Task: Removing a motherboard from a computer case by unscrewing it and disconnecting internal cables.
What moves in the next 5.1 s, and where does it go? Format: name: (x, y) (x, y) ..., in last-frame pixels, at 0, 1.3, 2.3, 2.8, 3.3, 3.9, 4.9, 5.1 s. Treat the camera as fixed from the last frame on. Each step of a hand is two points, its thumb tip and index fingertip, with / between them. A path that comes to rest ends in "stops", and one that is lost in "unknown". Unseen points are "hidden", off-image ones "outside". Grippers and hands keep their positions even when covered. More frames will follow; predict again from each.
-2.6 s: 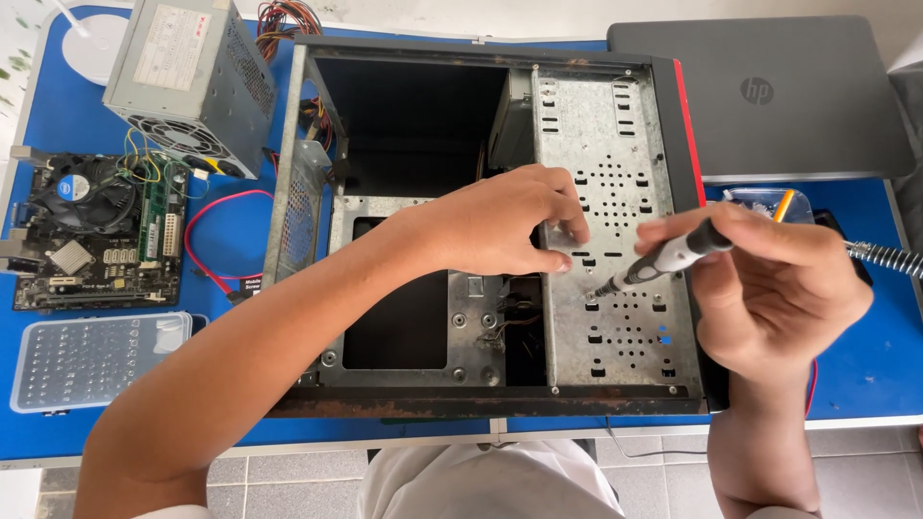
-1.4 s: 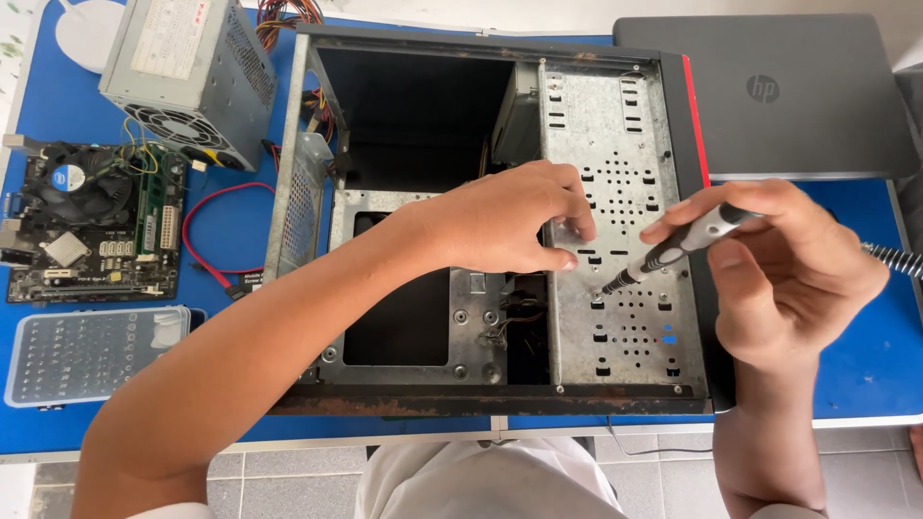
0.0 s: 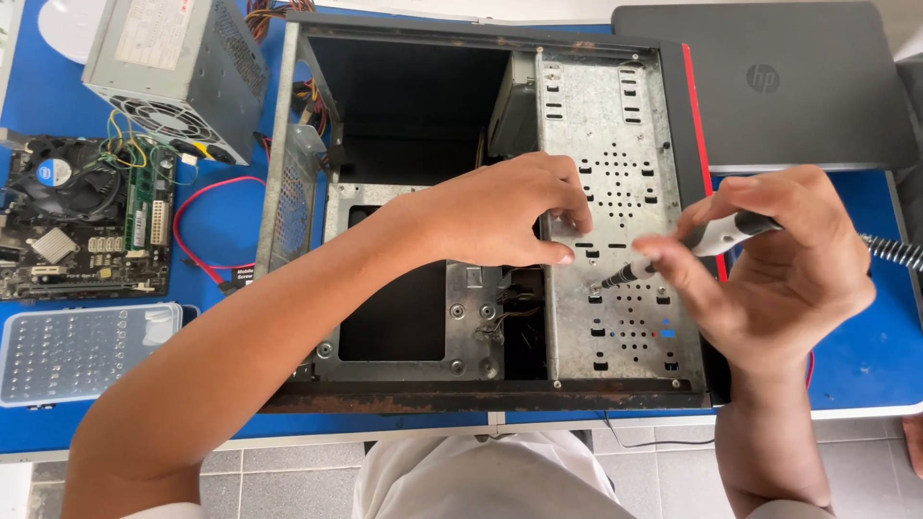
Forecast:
white and black precision screwdriver: (701, 242) (692, 238) (688, 235) (695, 246) (679, 238) (688, 246) (688, 258) (709, 257)
right hand: (641, 244)/(726, 196) (648, 247)/(730, 192) (671, 220)/(728, 161) (656, 242)/(769, 146) (690, 224)/(728, 180) (692, 256)/(742, 170) (683, 246)/(731, 208) (717, 227)/(770, 201)

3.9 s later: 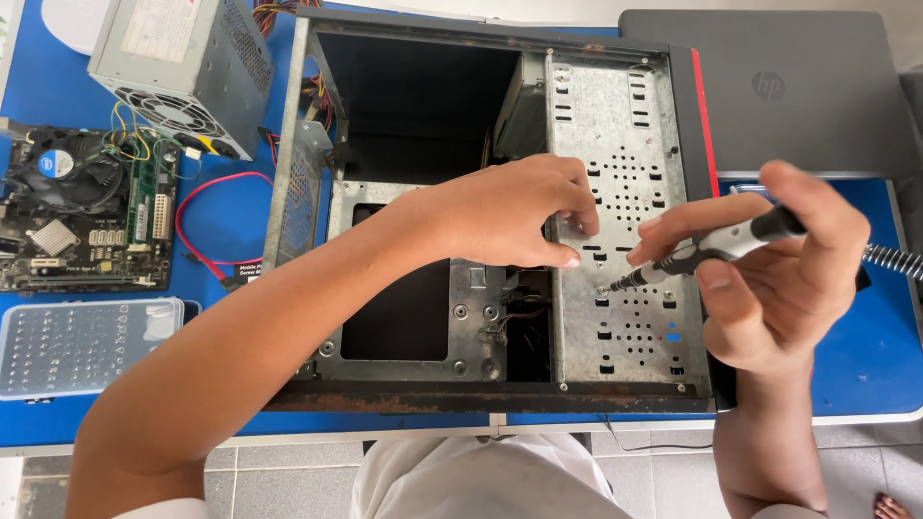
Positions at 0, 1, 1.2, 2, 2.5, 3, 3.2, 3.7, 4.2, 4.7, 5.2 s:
white and black precision screwdriver: (707, 249) (707, 261) (730, 260) (703, 219) (701, 220) (715, 237) (714, 227) (736, 232) (763, 226) (773, 228) (770, 228)
small silver screw: (600, 291) (599, 293) (600, 295) (600, 292) (599, 293) (599, 292) (598, 293) (604, 290) (607, 274) (611, 272) (614, 270)
left hand: (577, 264)/(586, 247) (577, 263)/(587, 246) (578, 262)/(590, 247) (576, 265)/(586, 246) (575, 263)/(585, 246) (576, 262)/(587, 246) (575, 265)/(586, 246) (579, 262)/(591, 243) (602, 288)/(624, 255) (612, 282)/(624, 277) (606, 276)/(629, 271)
right hand: (709, 259)/(765, 174) (701, 249)/(753, 212) (737, 230)/(797, 206) (702, 201)/(781, 142) (700, 216)/(776, 125) (722, 240)/(758, 144) (689, 211)/(761, 122) (731, 200)/(783, 113) (780, 184)/(834, 114) (803, 185)/(862, 116) (802, 184)/(856, 124)

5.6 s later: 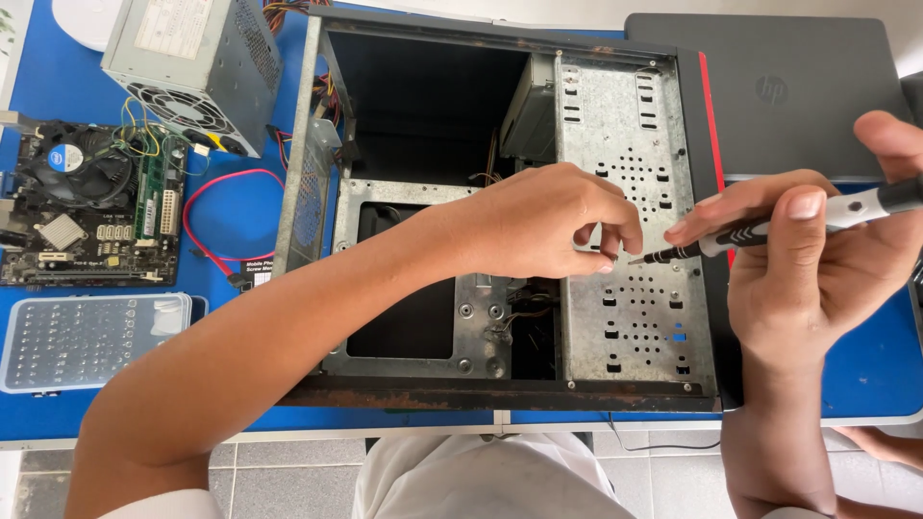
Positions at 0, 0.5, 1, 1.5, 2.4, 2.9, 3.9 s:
white and black precision screwdriver: (779, 225) (760, 215) (758, 216) (749, 217) (568, 172) (372, 191) (289, 220)
small silver screw: (614, 259) (625, 231) (624, 231) (613, 203) (372, 203) (268, 237) hidden
left hand: (606, 265)/(631, 261) (618, 239)/(640, 235) (620, 241)/(626, 244) (609, 212)/(634, 222) (370, 202)/(388, 195) (273, 243)/(268, 224) (274, 308)/(274, 291)
right hand: (806, 186)/(853, 124) (735, 190)/(740, 183) (753, 205)/(711, 198) (710, 203)/(682, 220) (527, 176)/(529, 190) (344, 200)/(339, 177) (269, 200)/(283, 220)

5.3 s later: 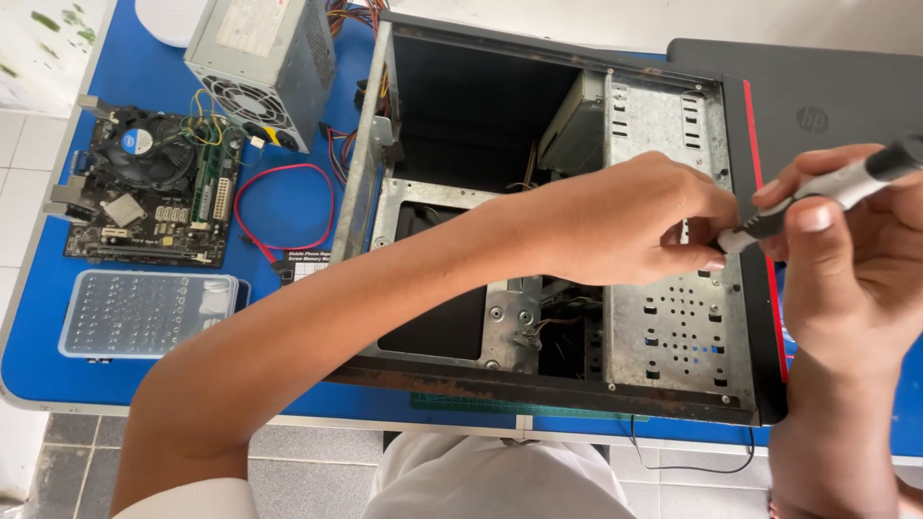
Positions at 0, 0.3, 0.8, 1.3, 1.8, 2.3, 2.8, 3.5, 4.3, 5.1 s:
white and black precision screwdriver: (808, 203) (846, 225) (833, 251) (839, 258) (837, 258) (824, 258) (831, 263) (855, 270) (845, 273) (837, 253)
left hand: (720, 264)/(715, 269) (765, 293)/(764, 290) (753, 309)/(738, 308) (749, 312)/(744, 304) (785, 310)/(788, 300) (784, 307)/(784, 292) (787, 305)/(756, 292) (798, 307)/(781, 308) (806, 306)/(799, 310) (794, 289)/(777, 303)
right hand: (811, 200)/(809, 177) (842, 220)/(860, 199) (838, 242)/(824, 229) (838, 255)/(821, 235) (819, 254)/(856, 259) (845, 267)/(805, 230) (841, 273)/(793, 263) (838, 262)/(848, 271) (837, 271)/(842, 245) (863, 262)/(804, 242)

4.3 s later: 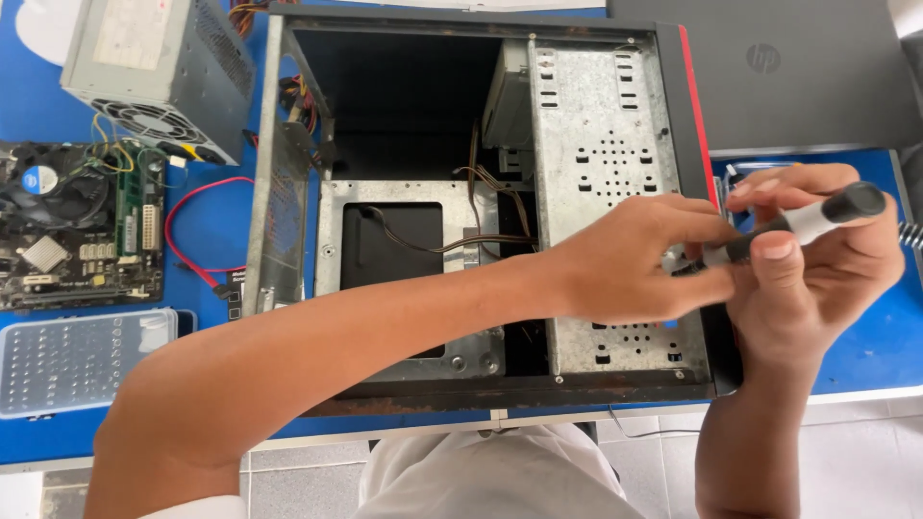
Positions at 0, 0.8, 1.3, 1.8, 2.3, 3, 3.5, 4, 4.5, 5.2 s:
white and black precision screwdriver: (782, 234) (769, 214) (784, 223) (800, 229) (800, 226) (818, 237) (787, 229) (787, 238) (787, 234) (793, 229)
left hand: (742, 276)/(740, 278) (729, 259)/(716, 273) (739, 271)/(698, 256) (744, 273)/(709, 259) (743, 273)/(719, 259) (748, 283)/(753, 257) (737, 283)/(741, 247) (754, 283)/(730, 258) (752, 280)/(705, 265) (756, 281)/(769, 244)
right hand: (771, 235)/(779, 202) (793, 225)/(739, 204) (769, 232)/(765, 205) (771, 234)/(823, 224) (783, 237)/(798, 177) (808, 251)/(812, 205) (831, 236)/(745, 204) (741, 243)/(829, 211) (754, 238)/(818, 215) (767, 235)/(854, 176)

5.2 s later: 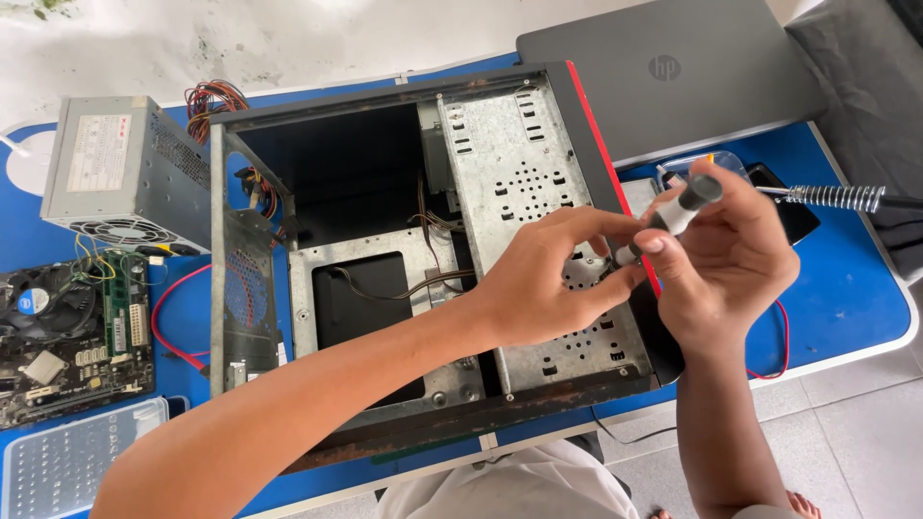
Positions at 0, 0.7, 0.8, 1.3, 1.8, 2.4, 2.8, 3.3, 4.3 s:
white and black precision screwdriver: (663, 222) (648, 209) (656, 212) (678, 207) (679, 210) (667, 219) (655, 216) (663, 212) (701, 212)
left hand: (643, 273)/(653, 238) (629, 272)/(642, 256) (635, 274)/(638, 245) (603, 301)/(612, 285) (601, 287)/(600, 285) (585, 262)/(607, 266) (622, 279)/(627, 277) (616, 279)/(629, 264) (602, 289)/(611, 277)
right hand: (644, 232)/(698, 169) (670, 214)/(691, 158) (662, 231)/(679, 177) (669, 211)/(682, 174) (677, 208)/(689, 172) (660, 227)/(667, 190) (670, 235)/(646, 171) (639, 219)/(681, 204) (705, 212)/(722, 189)

